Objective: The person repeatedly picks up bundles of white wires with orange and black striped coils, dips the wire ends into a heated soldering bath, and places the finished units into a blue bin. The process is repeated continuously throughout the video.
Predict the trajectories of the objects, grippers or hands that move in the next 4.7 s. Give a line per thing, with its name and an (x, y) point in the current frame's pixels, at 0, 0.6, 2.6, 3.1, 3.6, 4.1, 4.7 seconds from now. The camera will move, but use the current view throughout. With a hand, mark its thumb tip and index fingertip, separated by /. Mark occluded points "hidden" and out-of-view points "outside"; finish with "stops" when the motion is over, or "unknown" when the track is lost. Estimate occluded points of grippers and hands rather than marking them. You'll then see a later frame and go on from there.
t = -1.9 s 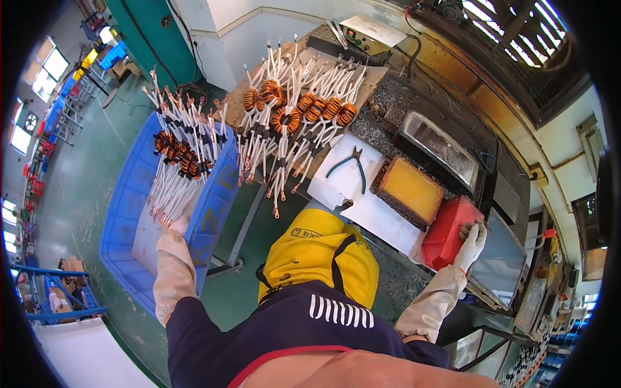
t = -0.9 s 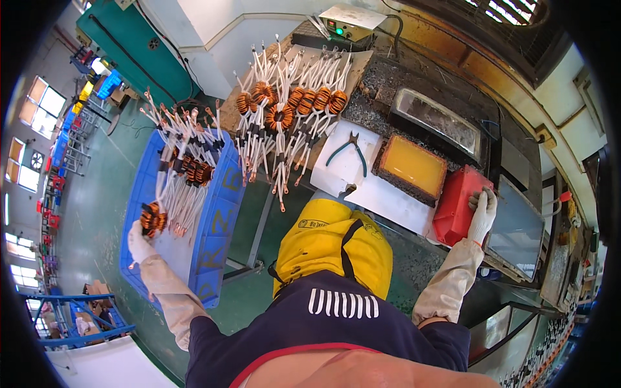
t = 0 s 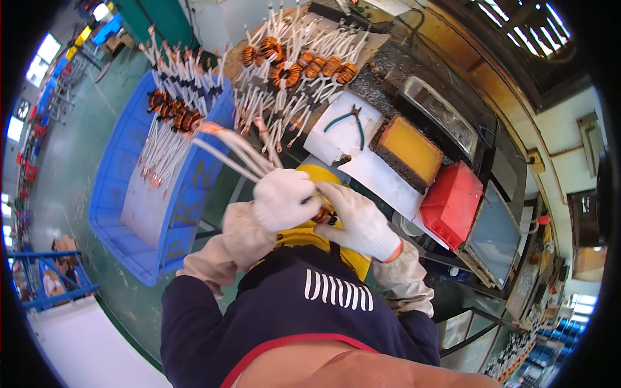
orange and black coil with white wires: (321, 212) (311, 214) (310, 217) (318, 210) (363, 213) (404, 231) (440, 244)
left hand: (316, 196)/(302, 198) (295, 212)/(292, 207) (256, 182)/(268, 182) (259, 167)/(273, 167) (303, 152)/(312, 157) (374, 170)/(381, 177) (422, 190)/(428, 197)
right hand: (324, 227)/(323, 186) (312, 225)/(313, 201) (311, 230)/(309, 203) (318, 225)/(322, 206) (356, 224)/(365, 211) (397, 239)/(413, 228) (437, 253)/(452, 243)

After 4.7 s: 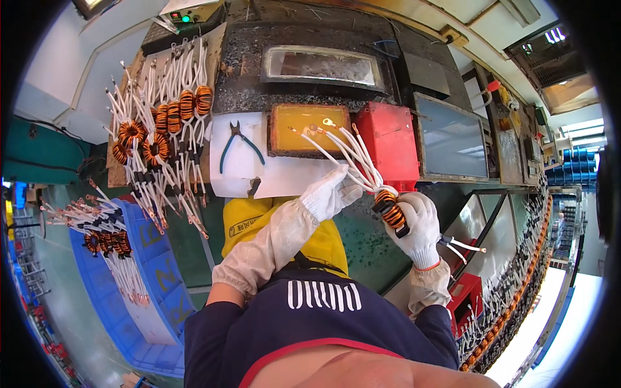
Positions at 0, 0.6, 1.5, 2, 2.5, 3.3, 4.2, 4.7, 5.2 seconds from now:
orange and black coil with white wires: (390, 210) (388, 207) (365, 210) (368, 199) (363, 190) (392, 161) (382, 127) (377, 122) (373, 114)
left hand: (342, 166)/(353, 168) (341, 164)/(352, 166) (324, 149)/(340, 156) (335, 148)/(344, 158) (334, 160)/(353, 163) (351, 120)/(356, 121) (346, 97)/(356, 94) (341, 93)/(349, 93) (337, 90)/(344, 90)
right hand: (392, 220)/(401, 205) (392, 216)/(400, 201) (376, 212)/(366, 206) (376, 206)/(368, 199) (374, 195)/(363, 183) (391, 170)/(400, 157) (388, 140)/(393, 122) (383, 135)/(388, 117) (382, 129)/(385, 110)

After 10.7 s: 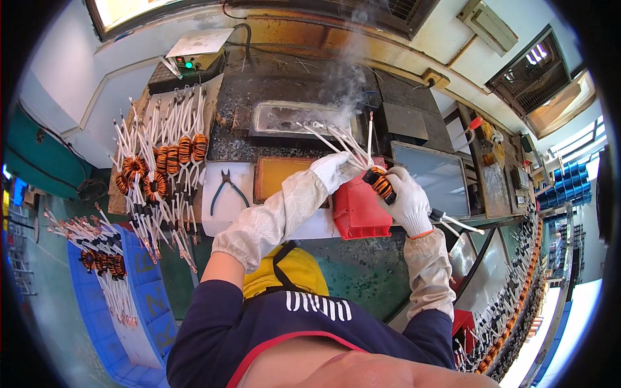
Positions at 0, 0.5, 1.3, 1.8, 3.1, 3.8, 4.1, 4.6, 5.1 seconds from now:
orange and black coil with white wires: (379, 183) (380, 168) (363, 151) (363, 150) (366, 151) (372, 154) (370, 156) (325, 165) (308, 181)
left hand: (347, 152)/(355, 153) (345, 158)/(351, 158) (301, 213)/(310, 212) (304, 219)/(312, 218) (305, 222)/(314, 223) (304, 220)/(311, 219) (321, 191)/(328, 184) (329, 178)/(326, 166) (320, 196)/(319, 188)
right hand: (382, 195)/(388, 179) (386, 172)/(378, 163) (374, 150)/(362, 144) (375, 150)/(362, 144) (378, 150)/(366, 143) (386, 158)/(374, 148) (375, 161)/(369, 151) (324, 191)/(334, 171) (338, 140)/(337, 138)

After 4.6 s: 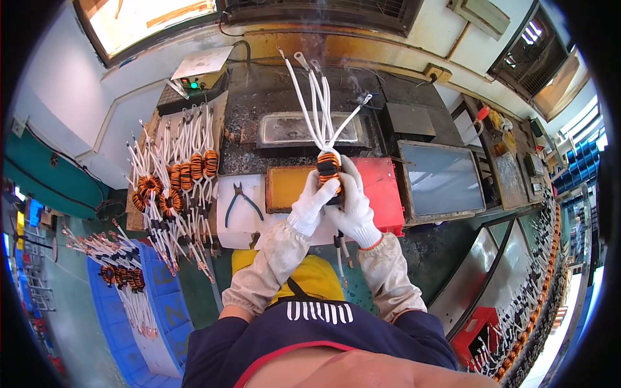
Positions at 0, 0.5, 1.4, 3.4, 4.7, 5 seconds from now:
orange and black coil with white wires: (329, 170) (315, 187) (318, 190) (264, 178) (148, 171) (155, 170)
left hand: (334, 182)/(331, 171) (328, 200)/(327, 193) (319, 204)/(326, 197) (262, 182)/(272, 167) (152, 166)/(143, 172) (166, 165)/(149, 175)
right hand: (331, 195)/(338, 175) (339, 144)/(339, 142) (336, 173)/(330, 168) (312, 204)/(311, 187) (367, 191)/(365, 187) (369, 192)/(367, 188)

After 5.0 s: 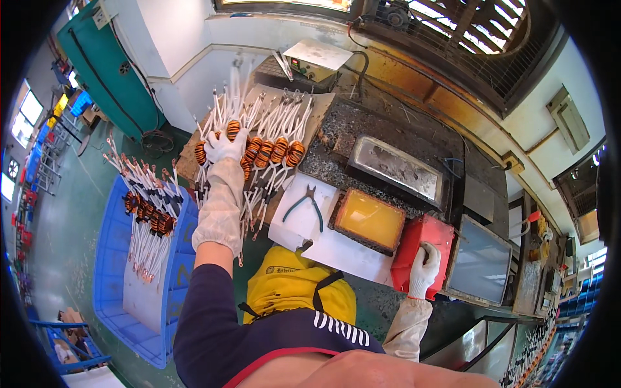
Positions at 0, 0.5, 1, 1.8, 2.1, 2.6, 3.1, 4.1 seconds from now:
left hand: (249, 132)/(225, 132) (251, 147)/(228, 135) (248, 147)/(231, 135) (154, 219)/(153, 219) (157, 224)/(158, 225) (169, 231)/(174, 234) (187, 248)/(188, 254) (191, 241)/(195, 242)
right hand: (425, 250)/(426, 246) (424, 249)/(425, 244) (426, 248)/(426, 244) (433, 245)/(434, 240) (435, 243)/(435, 236) (440, 242)/(440, 237) stops

